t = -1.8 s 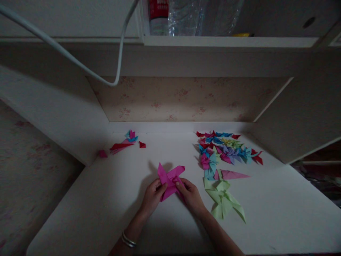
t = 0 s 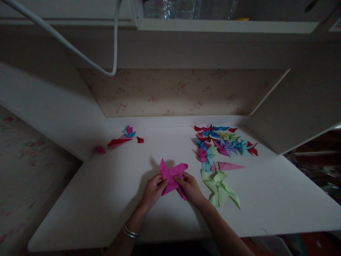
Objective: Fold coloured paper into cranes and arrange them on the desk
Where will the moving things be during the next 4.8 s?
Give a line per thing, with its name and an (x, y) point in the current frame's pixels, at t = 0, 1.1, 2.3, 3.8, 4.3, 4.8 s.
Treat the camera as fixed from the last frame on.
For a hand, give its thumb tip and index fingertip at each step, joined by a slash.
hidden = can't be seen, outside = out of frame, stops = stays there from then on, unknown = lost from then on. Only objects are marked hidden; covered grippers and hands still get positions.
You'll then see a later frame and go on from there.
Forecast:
magenta paper pinwheel: (173, 177) (235, 192) (236, 189) stops
right hand: (176, 176)/(173, 177) (239, 190)/(241, 193) unknown

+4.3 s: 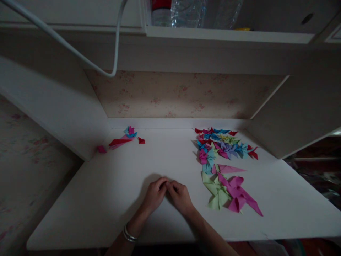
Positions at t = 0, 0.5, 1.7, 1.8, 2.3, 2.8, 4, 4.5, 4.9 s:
small red paper crane: (141, 141) (141, 141) (141, 141) (142, 140) (143, 139) (145, 139) (166, 176) stops
left hand: (167, 183)/(171, 183) (167, 183)/(171, 183) (147, 144)/(145, 146) (145, 141)/(142, 143) (145, 139)/(144, 141) (144, 141)/(146, 142) (161, 174)/(164, 171) (163, 176)/(167, 176) (163, 176)/(166, 178)
right hand: (168, 183)/(167, 192) (168, 183)/(167, 193) (170, 177)/(172, 187) (169, 177)/(172, 187) (169, 175)/(170, 185) (169, 175)/(171, 186) (173, 174)/(169, 175) (174, 175)/(170, 177) (174, 175)/(171, 178)

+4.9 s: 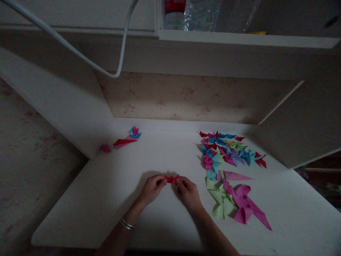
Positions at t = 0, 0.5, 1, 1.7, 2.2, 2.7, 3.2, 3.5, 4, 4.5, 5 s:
small red paper crane: (171, 179) (171, 179) (172, 178) (172, 180) (172, 180) (172, 180) (172, 180) (172, 180) (173, 180) (175, 175) (188, 140)
left hand: (167, 180)/(170, 181) (166, 179)/(169, 181) (166, 179)/(168, 180) (167, 179)/(169, 179) (167, 179)/(168, 179) (166, 179)/(169, 180) (167, 179)/(169, 179) (167, 179)/(169, 180) (167, 179)/(169, 180) (167, 175)/(168, 176) (183, 141)/(184, 141)

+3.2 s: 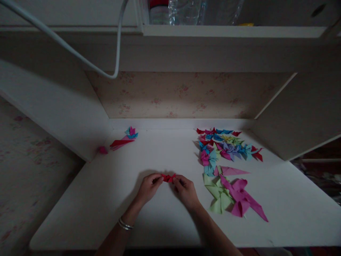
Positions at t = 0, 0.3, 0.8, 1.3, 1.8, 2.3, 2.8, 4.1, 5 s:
small red paper crane: (168, 178) (168, 178) (168, 178) (170, 174) (183, 140) (192, 131) (198, 131) stops
left hand: (164, 178)/(166, 178) (164, 178)/(166, 178) (163, 178)/(166, 178) (164, 174)/(166, 174) (179, 139)/(181, 139) (189, 130)/(191, 132) (194, 130)/(195, 132) (171, 172)/(171, 177) (166, 174)/(168, 178)
right hand: (175, 178)/(171, 182) (174, 178)/(172, 182) (174, 178)/(172, 183) (178, 176)/(175, 177) (174, 176)/(170, 180) (174, 176)/(170, 179) (172, 179)/(169, 181) (172, 182)/(168, 186) (171, 186)/(166, 189)

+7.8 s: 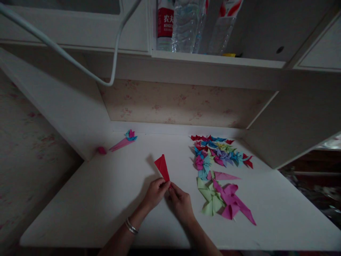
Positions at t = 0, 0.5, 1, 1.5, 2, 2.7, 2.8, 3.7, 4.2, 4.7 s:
long red folded paper triangle: (163, 167) (163, 174) (168, 175) (170, 177) (172, 178) (172, 177) (173, 176) (173, 177) (173, 176) (175, 178)
left hand: (170, 182)/(169, 189) (167, 185)/(166, 192) (168, 187)/(167, 193) (170, 189)/(168, 195) (171, 191)/(170, 196) (170, 188)/(170, 192) stops
right hand: (171, 188)/(168, 183) (173, 190)/(168, 189) (173, 192)/(169, 194) (174, 189)/(170, 194) (174, 191)/(170, 193) (174, 189)/(169, 192) (173, 189)/(169, 191) (172, 190)/(168, 191) (172, 190)/(168, 191) (179, 186)/(176, 183)

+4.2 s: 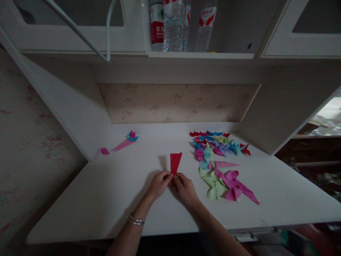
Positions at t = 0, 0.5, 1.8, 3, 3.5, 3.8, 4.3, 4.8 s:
long red folded paper triangle: (175, 163) (177, 163) (225, 164) stops
right hand: (175, 176)/(171, 179) (181, 171)/(179, 170) (239, 166)/(234, 163) (240, 166)/(232, 162) (188, 166)/(187, 170) (174, 165)/(175, 175) (175, 168)/(176, 177) (174, 169)/(175, 177)

